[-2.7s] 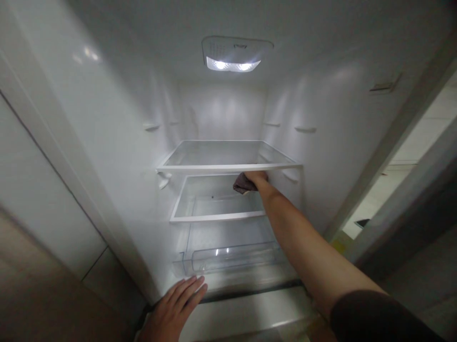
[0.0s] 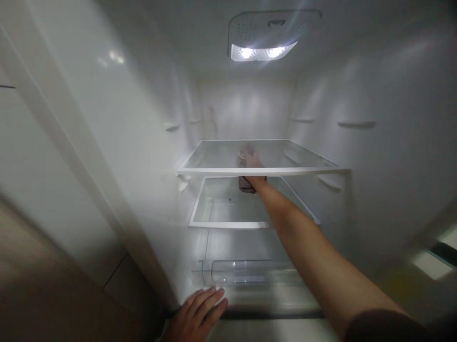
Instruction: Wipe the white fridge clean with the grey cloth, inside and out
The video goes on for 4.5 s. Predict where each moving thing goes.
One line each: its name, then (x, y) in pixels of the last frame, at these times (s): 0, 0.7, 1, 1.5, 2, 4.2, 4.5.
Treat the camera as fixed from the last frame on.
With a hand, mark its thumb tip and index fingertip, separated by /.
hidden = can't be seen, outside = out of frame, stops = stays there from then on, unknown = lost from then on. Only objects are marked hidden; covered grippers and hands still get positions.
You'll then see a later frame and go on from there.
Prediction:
grey patterned cloth: (249, 174) (214, 177) (214, 177) (214, 176) (222, 185) (291, 215) (286, 210)
left hand: (203, 311)/(226, 302) (209, 316)/(226, 301) (213, 327)/(227, 302) outside/(227, 301) outside/(226, 302) outside/(227, 308) outside/(227, 306)
right hand: (242, 163)/(244, 151) (205, 165)/(206, 150) (206, 167)/(205, 154) (209, 167)/(207, 155) (216, 172)/(217, 166) (265, 201)/(268, 189) (267, 192)/(269, 185)

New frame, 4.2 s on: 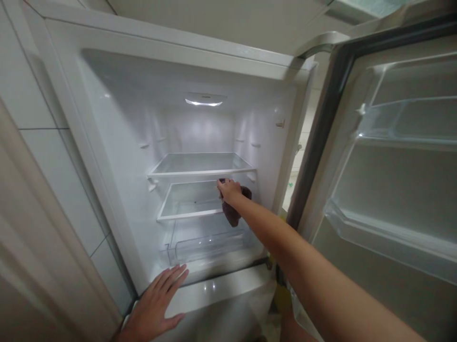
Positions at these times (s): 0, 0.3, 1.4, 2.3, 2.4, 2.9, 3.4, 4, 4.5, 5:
grey patterned cloth: (234, 202) (233, 201) (200, 207) (223, 189) (215, 188) (186, 193) (207, 212) (223, 193) (205, 194) (232, 197)
left hand: (182, 306)/(188, 272) (183, 308)/(188, 272) (179, 305)/(188, 272) (184, 314)/(189, 271) (184, 315)/(189, 271) (183, 317)/(189, 270) (181, 306)/(188, 272) (183, 310)/(188, 271) (184, 313)/(189, 270) (180, 305)/(188, 272)
right hand: (217, 195)/(220, 187) (220, 190)/(222, 185) (184, 209)/(183, 199) (208, 184)/(211, 180) (199, 186)/(201, 181) (174, 188)/(174, 182) (193, 208)/(189, 197) (217, 184)/(221, 181) (195, 189)/(196, 185) (217, 193)/(220, 189)

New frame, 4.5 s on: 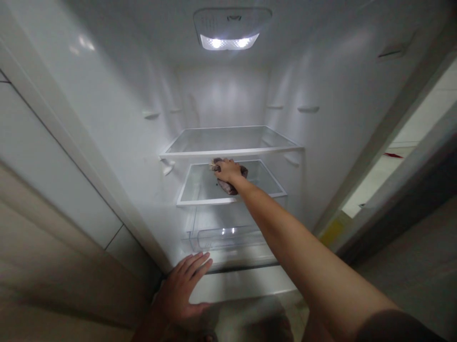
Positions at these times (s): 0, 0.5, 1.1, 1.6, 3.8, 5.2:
grey patterned cloth: (228, 178) (261, 183) (274, 170) hidden (250, 319) outside
left hand: (210, 303)/(213, 261) (206, 291)/(213, 264) (207, 295)/(212, 262) (209, 301)/(213, 261) (205, 288)/(211, 274) outside/(271, 309)
right hand: (217, 172)/(217, 167) (243, 178)/(247, 172) (253, 169)/(256, 163) unknown

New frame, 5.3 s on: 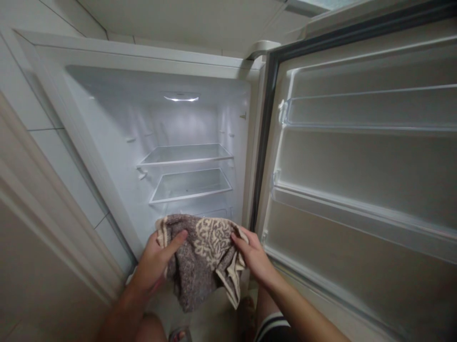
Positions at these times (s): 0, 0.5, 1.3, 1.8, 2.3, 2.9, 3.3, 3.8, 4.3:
grey patterned cloth: (201, 256) (198, 259) (196, 269) (193, 285) (188, 281) (199, 289) (200, 283) (205, 286) (214, 270)
left hand: (189, 230)/(187, 226) (183, 225)/(183, 224) (192, 230)/(192, 242) (199, 232)/(198, 236) (199, 233)/(193, 238) (199, 239)/(196, 230) (200, 244)/(204, 244) (204, 246)/(209, 252) (194, 283)/(187, 286)
right hand: (228, 235)/(223, 233) (223, 240)/(220, 218) (206, 240)/(202, 240) (198, 253)/(192, 253) (198, 264)/(189, 265) (191, 264)/(201, 246) (196, 258)/(203, 251) (199, 253)/(210, 245) (215, 240)/(226, 234)

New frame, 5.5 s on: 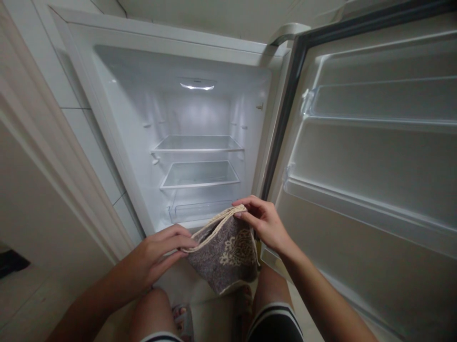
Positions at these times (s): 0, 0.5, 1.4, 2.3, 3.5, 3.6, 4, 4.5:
grey patterned cloth: (225, 250) (202, 245) (207, 248) (196, 256) (200, 249) (198, 249) (188, 268) (191, 261)
left hand: (184, 250)/(196, 246) (172, 229)/(182, 229) (186, 240)/(174, 249) (186, 247)/(189, 239) (180, 234)/(171, 230) (178, 234)/(170, 230) (168, 233)/(174, 235) (166, 237)/(175, 241)
right hand: (235, 213)/(233, 207) (231, 212)/(230, 205) (229, 204)/(228, 205) (230, 213)/(228, 213) (229, 216)/(232, 214) (229, 218)/(232, 215) (231, 223)/(228, 217) (216, 230)/(215, 216)

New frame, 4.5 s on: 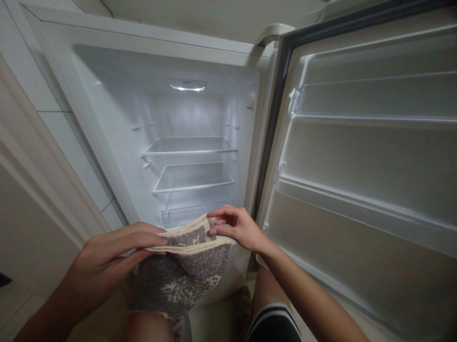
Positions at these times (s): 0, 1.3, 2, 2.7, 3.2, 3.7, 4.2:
grey patterned cloth: (181, 268) (191, 289) (173, 267) (168, 276) (192, 268) (196, 281) (209, 265)
left hand: (154, 244)/(163, 248) (144, 252)/(158, 258) (142, 251)/(150, 245) (145, 248)/(141, 236) (157, 256)/(146, 262) (162, 278)/(146, 294) (180, 278)/(166, 289)
right hand: (208, 234)/(207, 219) (187, 266)/(190, 255) (213, 229)/(205, 233) (204, 244)/(209, 246) (217, 234)/(224, 236) (220, 233)/(226, 236) (225, 230)/(230, 232)

